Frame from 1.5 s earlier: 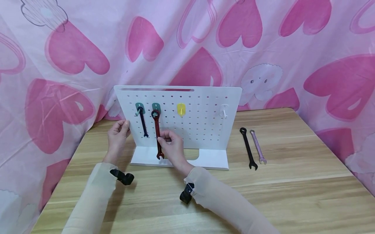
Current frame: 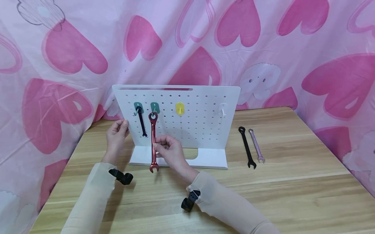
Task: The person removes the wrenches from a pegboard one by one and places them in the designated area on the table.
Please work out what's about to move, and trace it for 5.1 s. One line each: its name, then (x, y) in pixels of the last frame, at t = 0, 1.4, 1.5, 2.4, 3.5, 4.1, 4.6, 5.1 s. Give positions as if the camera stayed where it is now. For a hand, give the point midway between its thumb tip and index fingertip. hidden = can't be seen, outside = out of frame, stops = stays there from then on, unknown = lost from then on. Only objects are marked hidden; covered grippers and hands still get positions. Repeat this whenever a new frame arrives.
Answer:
red wrench: (154, 142) (161, 144) (165, 144) (206, 141) (257, 137) (265, 144) (266, 146) (266, 147)
right hand: (153, 144) (160, 146) (164, 146) (207, 144) (258, 137) (266, 144) (269, 147) (269, 147)

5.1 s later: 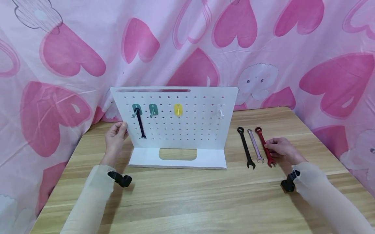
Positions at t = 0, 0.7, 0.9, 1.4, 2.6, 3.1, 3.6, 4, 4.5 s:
right hand: (268, 147) (267, 147) (267, 147) (267, 147) (270, 138) (241, 135) (208, 140) (188, 140) (170, 137)

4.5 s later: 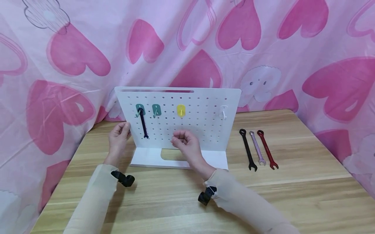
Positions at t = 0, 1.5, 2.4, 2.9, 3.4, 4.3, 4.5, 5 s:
right hand: (173, 137) (153, 133) (148, 130) (145, 130) (142, 132) stops

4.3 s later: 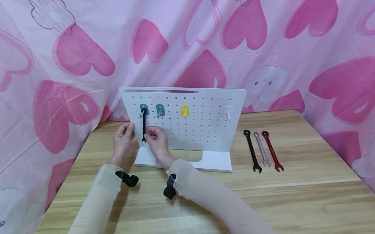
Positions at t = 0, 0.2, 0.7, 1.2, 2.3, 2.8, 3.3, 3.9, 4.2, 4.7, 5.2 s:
dark purple wrench: (144, 125) (144, 125) (144, 126) (143, 127) (142, 131) (141, 135) (139, 138) (136, 138) (135, 136) (139, 137) (154, 140)
right hand: (144, 132) (144, 131) (143, 131) (142, 132) (141, 137) (139, 141) (138, 143) (134, 144) (133, 142) (138, 143) (153, 147)

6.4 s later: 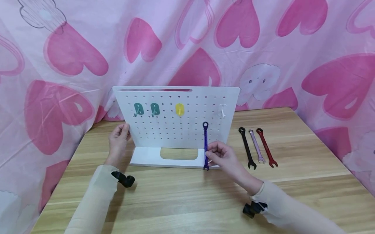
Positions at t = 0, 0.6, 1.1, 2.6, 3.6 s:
dark purple wrench: (206, 146) (233, 144) (256, 136) (274, 144) (273, 144)
right hand: (207, 153) (234, 150) (257, 141) (277, 147) (277, 148)

